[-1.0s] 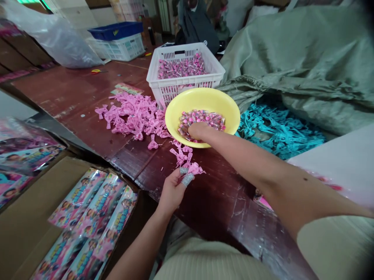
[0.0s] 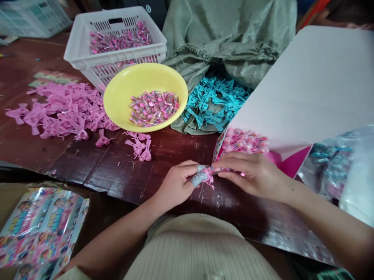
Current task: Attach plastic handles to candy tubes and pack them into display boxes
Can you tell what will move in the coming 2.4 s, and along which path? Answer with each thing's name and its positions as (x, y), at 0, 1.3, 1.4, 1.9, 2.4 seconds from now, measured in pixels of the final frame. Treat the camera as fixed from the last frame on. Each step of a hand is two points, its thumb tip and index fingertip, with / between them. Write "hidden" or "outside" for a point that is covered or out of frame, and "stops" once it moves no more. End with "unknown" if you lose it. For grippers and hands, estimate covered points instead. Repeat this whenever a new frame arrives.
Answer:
pink plastic handle: (208, 176) (212, 196) (215, 194) (239, 195) (271, 172)
pink candy tube: (220, 169) (225, 196) (228, 194) (255, 195) (284, 175)
left hand: (199, 179)/(209, 183) (205, 195)/(214, 192) (208, 195)/(215, 192) (239, 199)/(242, 195) (218, 158)/(215, 138)
right hand: (223, 175)/(212, 169) (224, 196)/(226, 209) (231, 196)/(227, 205) (257, 205)/(255, 209) (282, 182)/(276, 176)

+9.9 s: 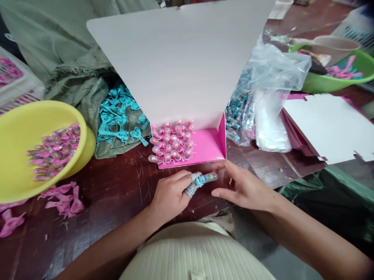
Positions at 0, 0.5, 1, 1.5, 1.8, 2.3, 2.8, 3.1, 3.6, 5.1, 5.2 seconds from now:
pair of blue plastic handles: (199, 181) (199, 177) (200, 174) (202, 184) (198, 178) (203, 173) (229, 127) (194, 126) hidden (196, 130) (196, 130)
blue candy tube: (210, 177) (208, 168) (204, 165) (214, 175) (210, 168) (218, 160) (250, 117) (197, 122) (191, 124) (194, 126) (194, 126)
blue candy tube: hidden hidden (219, 175) (216, 183) (219, 180) (227, 174) (248, 122) (203, 124) hidden (202, 124) (202, 124)
pair of blue plastic handles: hidden hidden hidden hidden hidden hidden hidden hidden hidden (122, 152) (160, 169)
left hand: (191, 187)/(203, 180) (207, 184)/(209, 179) (213, 184)/(209, 181) (204, 187)/(207, 182) (208, 185)/(206, 181) (212, 182)/(204, 183) (188, 144)/(194, 133) (163, 144)/(177, 132) (166, 142)/(178, 134) (117, 159)/(126, 153) (144, 174)/(150, 180)
right hand: (211, 190)/(209, 175) (236, 130)/(236, 129) (226, 182)/(216, 171) (218, 182)/(220, 191) (221, 188)/(215, 177) (226, 186)/(214, 157) (230, 137)/(224, 129) (200, 125)/(202, 123) (194, 125)/(197, 125) unknown

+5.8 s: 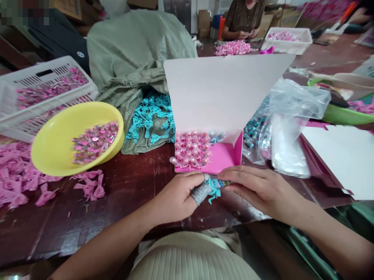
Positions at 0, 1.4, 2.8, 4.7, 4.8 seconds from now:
pair of blue plastic handles: (213, 188) (230, 174) (236, 140) (230, 139) (230, 139)
blue candy tube: (223, 184) (236, 165) (249, 133) hidden hidden
blue candy tube: hidden (244, 174) (254, 137) hidden hidden
pair of blue plastic handles: hidden hidden hidden (155, 144) (156, 156)
left hand: (207, 188)/(211, 196) (235, 178)/(232, 181) (206, 141)/(215, 136) (155, 145)/(151, 141) (155, 157)/(145, 154)
right hand: (231, 188)/(215, 180) (249, 175)/(242, 173) (246, 138)/(246, 137) (250, 136)/(251, 134) (253, 137)/(256, 132)

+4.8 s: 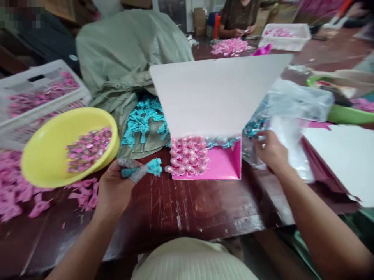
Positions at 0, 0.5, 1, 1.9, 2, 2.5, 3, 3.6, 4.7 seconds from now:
pair of blue plastic handles: (149, 167) (210, 201) (220, 200) (217, 191) (213, 191) (217, 198) (218, 192) (211, 149) hidden
blue candy tube: (260, 138) (221, 193) (231, 199) (222, 181) (219, 180) (228, 189) (236, 186) (216, 147) hidden
blue candy tube: hidden hidden hidden hidden (253, 146) (236, 203) (236, 190) (220, 150) hidden
left hand: (148, 169)/(137, 166) (208, 208)/(214, 205) (206, 205)/(220, 199) (225, 200)/(220, 195) (221, 199)/(216, 196) (223, 206)/(220, 204) (218, 198)/(214, 189) (155, 145)/(152, 135) unknown
right hand: (252, 141)/(255, 135) (224, 198)/(216, 189) (230, 205)/(223, 200) (245, 150)/(241, 148) (253, 149)/(249, 145) (237, 207)/(229, 204) (232, 207)/(225, 182) (217, 154)/(222, 153) (248, 161)/(243, 155)

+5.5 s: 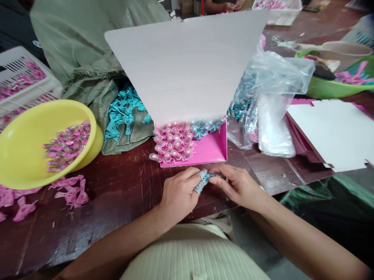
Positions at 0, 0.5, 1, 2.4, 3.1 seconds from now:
pair of blue plastic handles: (205, 178) (211, 176) (211, 171) (214, 133) (207, 131)
blue candy tube: (213, 177) (219, 166) (215, 160) (213, 127) (205, 126)
blue candy tube: hidden hidden (232, 173) (221, 129) (213, 125)
left hand: (196, 183)/(208, 178) (213, 183)/(216, 177) (219, 178)/(217, 173) (188, 140)/(196, 127) (134, 116)/(132, 104)
right hand: (212, 181)/(208, 177) (230, 121)/(229, 118) (232, 182)/(221, 173) (219, 133)/(225, 133) (218, 129)/(220, 130)

